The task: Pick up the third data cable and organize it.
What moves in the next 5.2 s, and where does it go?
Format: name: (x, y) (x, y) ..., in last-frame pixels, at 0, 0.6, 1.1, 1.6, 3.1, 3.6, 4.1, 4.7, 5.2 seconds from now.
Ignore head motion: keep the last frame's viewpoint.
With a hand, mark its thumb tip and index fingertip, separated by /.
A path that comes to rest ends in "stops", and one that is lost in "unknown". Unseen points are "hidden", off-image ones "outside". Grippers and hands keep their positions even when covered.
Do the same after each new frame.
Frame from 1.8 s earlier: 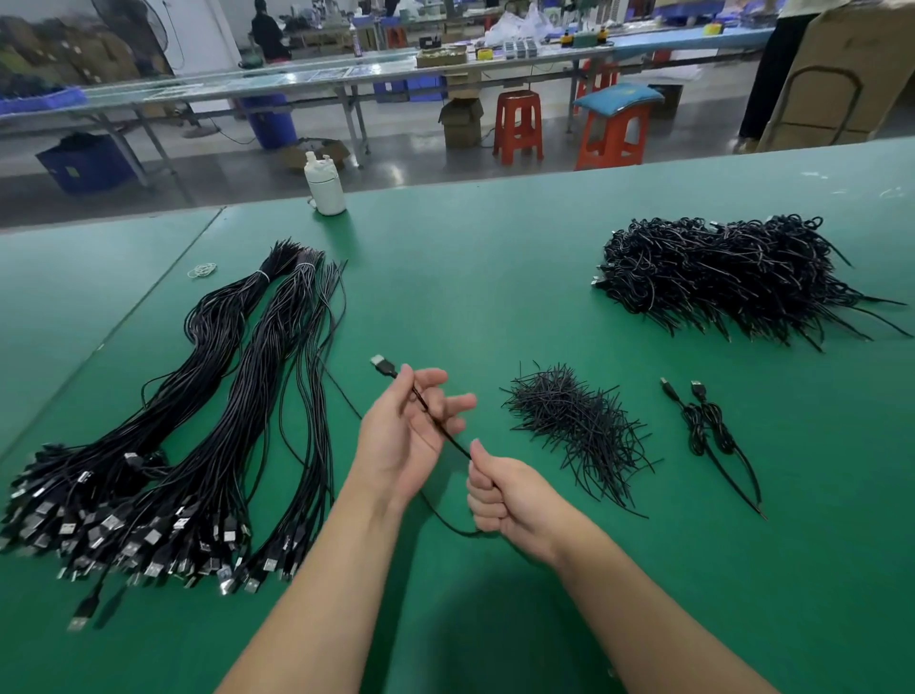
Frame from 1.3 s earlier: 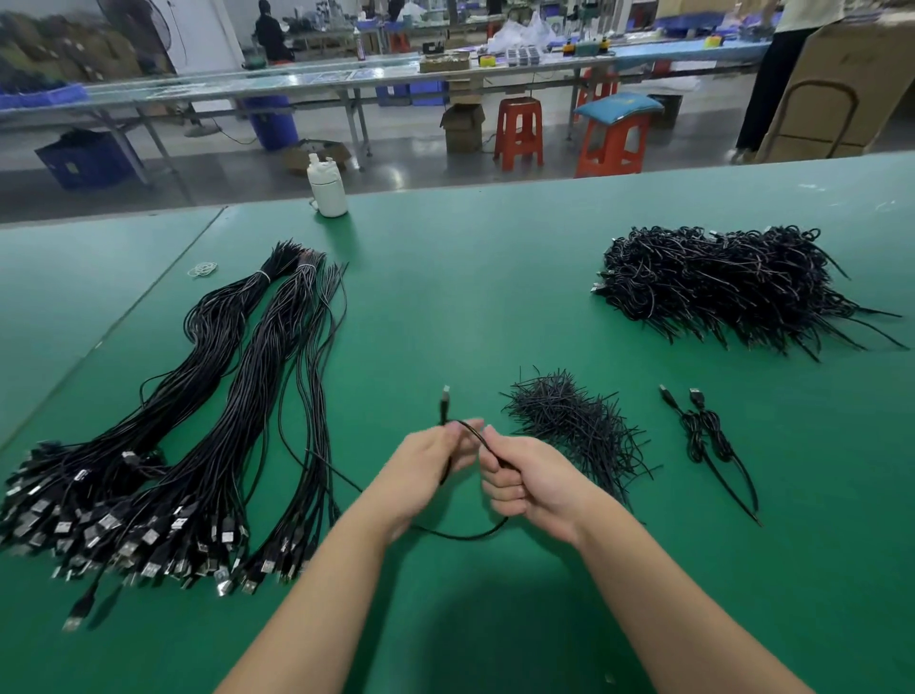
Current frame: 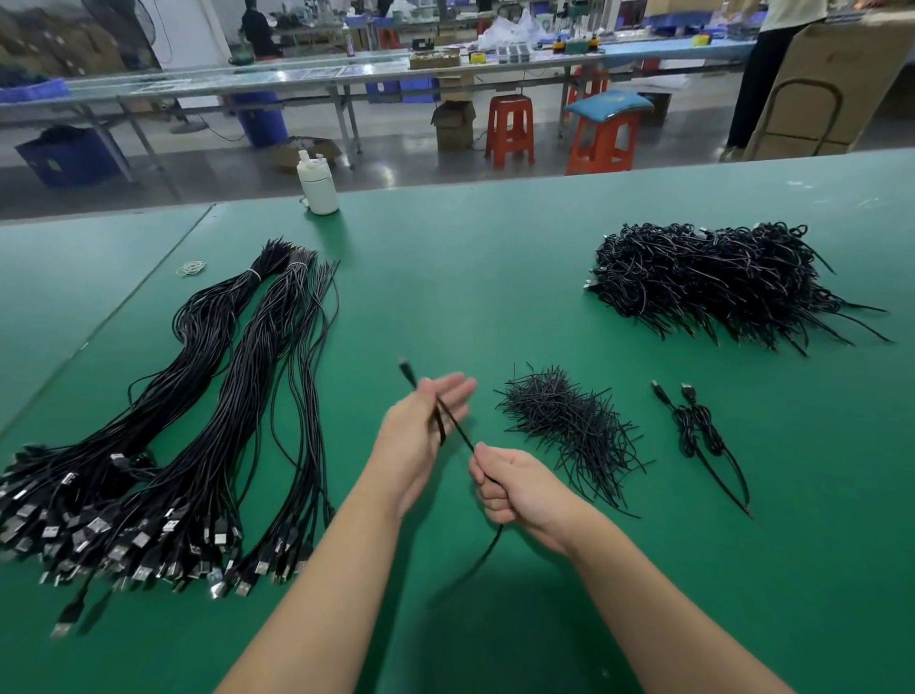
black USB cable: (449, 422) (462, 442) (474, 446) (502, 454) hidden hidden (514, 440) (501, 444) (507, 443)
black twist tie: hidden hidden hidden hidden hidden hidden (506, 383) (484, 451) (505, 451)
left hand: (433, 381)/(469, 382) (471, 411)/(490, 440) (477, 401)/(507, 430) (485, 417)/(473, 455) (603, 433)/(592, 430) (583, 424)/(579, 439) (492, 397)/(496, 391) (493, 456)/(507, 452) (492, 460)/(497, 467)
right hand: (473, 444)/(482, 478) (479, 429)/(475, 451) (470, 480)/(472, 426) (490, 466)/(492, 461) unknown

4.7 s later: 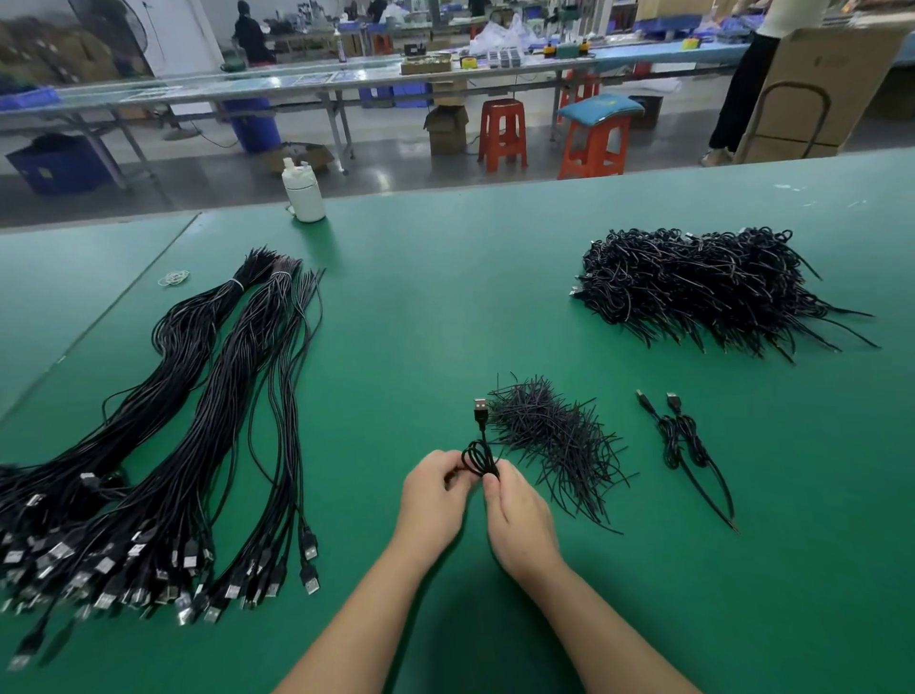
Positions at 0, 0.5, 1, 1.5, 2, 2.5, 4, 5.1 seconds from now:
black USB cable: (480, 459) (486, 459) (483, 478) (469, 494) (458, 498) (459, 508) (471, 494) (466, 489)
black twist tie: (463, 467) (483, 468) (487, 459) (466, 481) (462, 492) (460, 492) (468, 484) (460, 483)
left hand: (472, 472)/(486, 468) (469, 477)/(475, 483) (472, 465)/(482, 474) (459, 478)/(466, 483) (465, 465)/(444, 500) (447, 491)/(452, 497) (455, 473)/(458, 478) (448, 478)/(449, 485)
right hand: (489, 475)/(482, 484) (493, 473)/(499, 495) (490, 479)/(484, 494) (470, 497)/(474, 510) (463, 504)/(471, 518) (451, 516)/(465, 517) (471, 480)/(458, 501) (463, 503)/(456, 472)

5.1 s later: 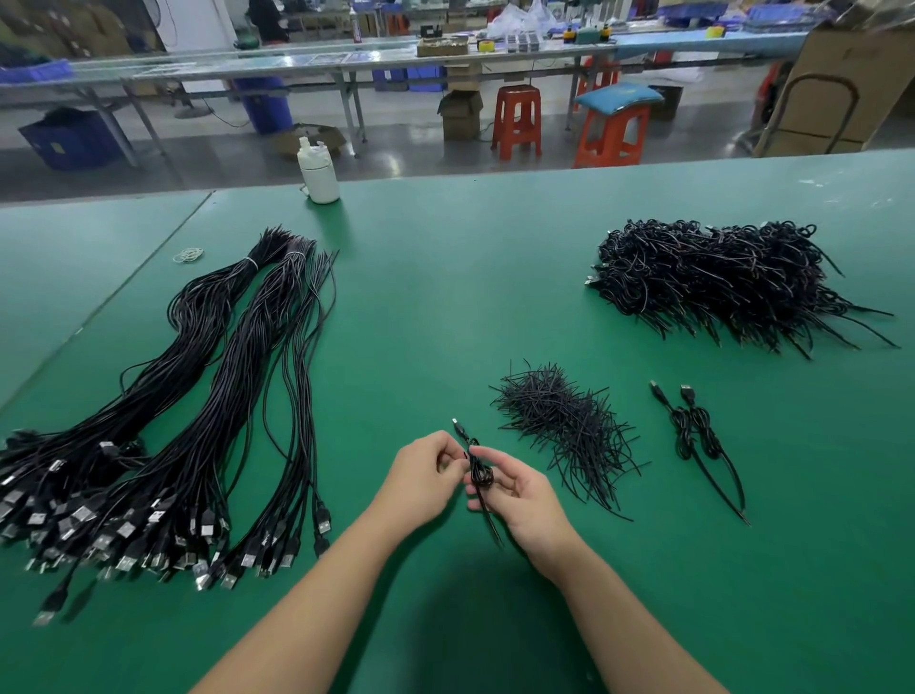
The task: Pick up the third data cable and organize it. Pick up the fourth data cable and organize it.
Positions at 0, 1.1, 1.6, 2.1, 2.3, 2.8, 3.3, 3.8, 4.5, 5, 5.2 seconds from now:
black USB cable: (479, 471) (492, 467) (487, 483) (514, 475) (596, 423) (657, 426) (665, 413) (679, 415) (702, 419) stops
black USB cable: hidden hidden hidden hidden hidden hidden hidden hidden hidden (317, 421) (349, 419)
black twist tie: (473, 465) (477, 463) (484, 473) (513, 470) (595, 420) hidden hidden hidden hidden hidden hidden
left hand: (461, 459)/(462, 466) (471, 460)/(468, 465) (456, 462)/(475, 469) (461, 447)/(455, 436) (413, 458)/(398, 447) (409, 460)/(397, 449) (409, 459)/(398, 447) (408, 462)/(398, 449) (370, 442)/(348, 435) (324, 461)/(330, 452) (340, 460)/(370, 442)
right hand: (475, 485)/(469, 453) (475, 479)/(471, 467) (492, 462)/(476, 488) (513, 458)/(500, 472) (588, 416)/(579, 433) (651, 420)/(688, 425) (659, 421)/(708, 412) (630, 382)/(654, 367) (467, 475)/(469, 448) (475, 470)/(468, 448) (476, 470)/(469, 447)

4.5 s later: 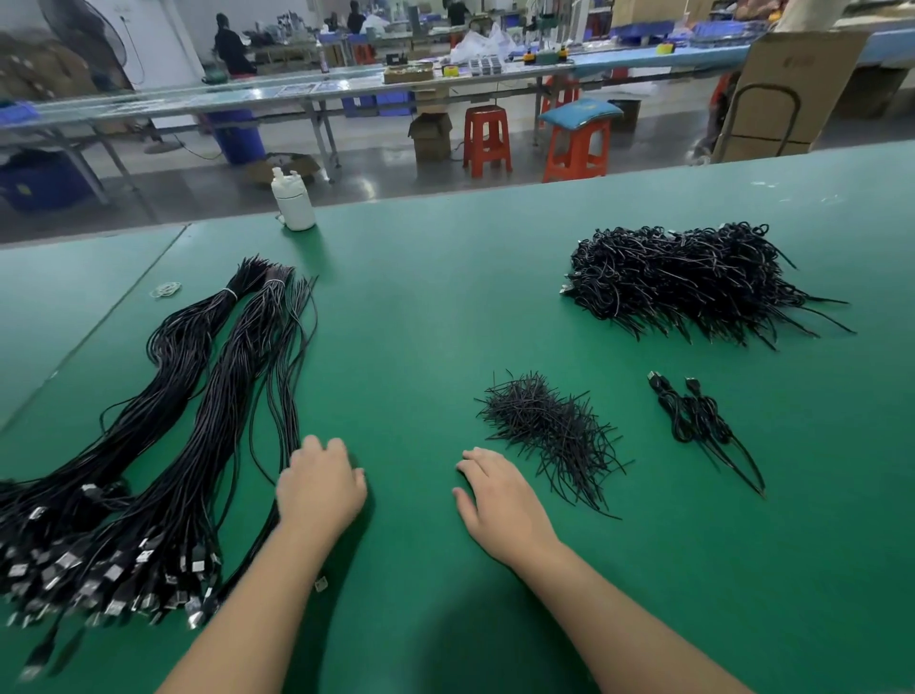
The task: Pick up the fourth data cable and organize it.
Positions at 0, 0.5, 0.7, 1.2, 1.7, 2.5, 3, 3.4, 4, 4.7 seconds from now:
black USB cable: hidden (305, 446) (337, 442) (355, 435) (351, 433) (409, 468) (444, 500) (420, 458) (419, 459) (426, 469)
left hand: (360, 463)/(337, 457) (314, 485)/(320, 476) (331, 483)/(359, 463) (362, 466)/(379, 452) (348, 487)/(345, 458) (449, 467)/(447, 473) (451, 453)/(471, 454) (382, 393)/(424, 385) (394, 417)/(425, 416) (412, 431)/(439, 435)
right hand: (457, 487)/(458, 460) (465, 482)/(457, 461) (466, 482)/(457, 459) (466, 483)/(458, 463) (466, 482)/(458, 462) (462, 494)/(447, 462) (458, 480)/(448, 494) (441, 478)/(446, 519) (439, 471)/(450, 509) (437, 471)/(454, 513)

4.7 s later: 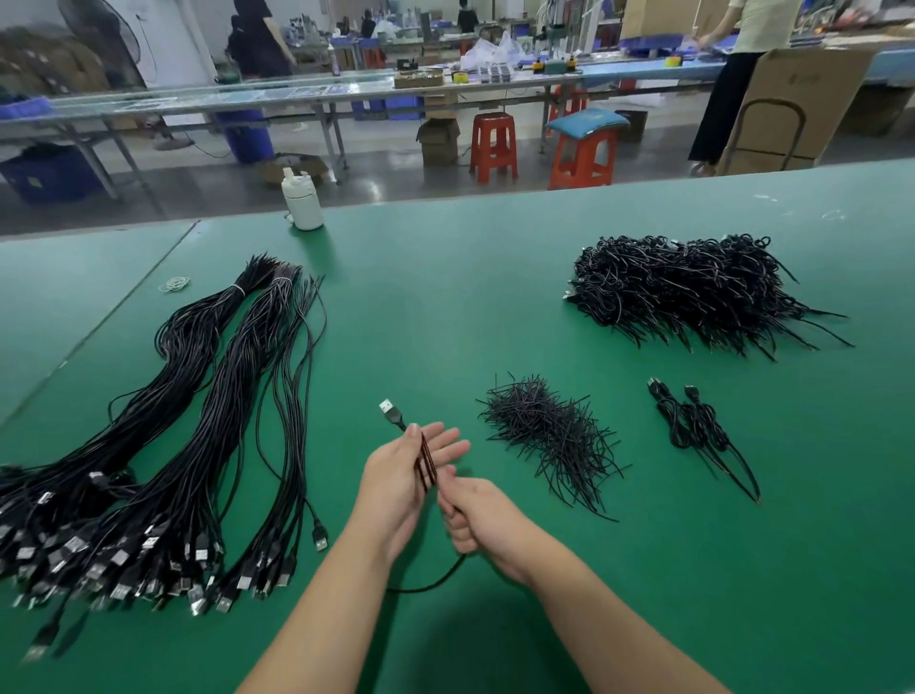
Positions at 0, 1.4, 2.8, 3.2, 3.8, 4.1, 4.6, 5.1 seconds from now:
black USB cable: (427, 467) (459, 469) hidden hidden (485, 450) (481, 451) (481, 452) (479, 471)
black twist tie: hidden hidden hidden hidden (490, 378) (470, 449) (478, 462) (482, 461)
left hand: (415, 428)/(441, 433) (457, 441)/(470, 463) (536, 459)/(530, 465) unknown
right hand: (439, 468)/(454, 509) (444, 487)/(449, 476) unknown

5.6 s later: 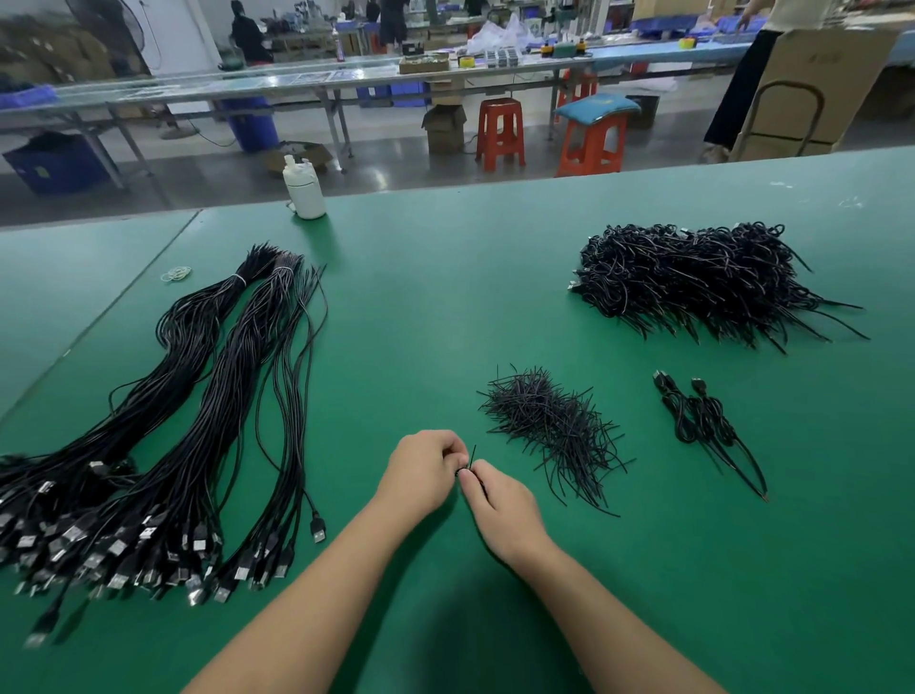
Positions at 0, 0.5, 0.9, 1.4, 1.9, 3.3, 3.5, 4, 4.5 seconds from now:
black USB cable: (465, 469) (455, 484) (446, 495) (441, 502) (430, 481) (456, 429) stops
black twist tie: (472, 456) (457, 475) (447, 492) (442, 500) (428, 468) (450, 430) (455, 433) (451, 436) (447, 432)
left hand: (458, 455)/(464, 463) (453, 473)/(445, 479) (450, 481)/(442, 495) (434, 499)/(437, 500) (422, 473)/(421, 480) (436, 424)/(437, 429) (435, 430)/(444, 434) (438, 435)/(440, 438) (437, 430)/(435, 435)
right hand: (463, 471)/(477, 496) (454, 484)/(468, 505) (448, 511)/(462, 517) (437, 519)/(454, 524) (445, 476)/(435, 457) (456, 425)/(455, 446) (459, 423)/(444, 448) (458, 426)/(442, 441) (454, 442)/(443, 416)

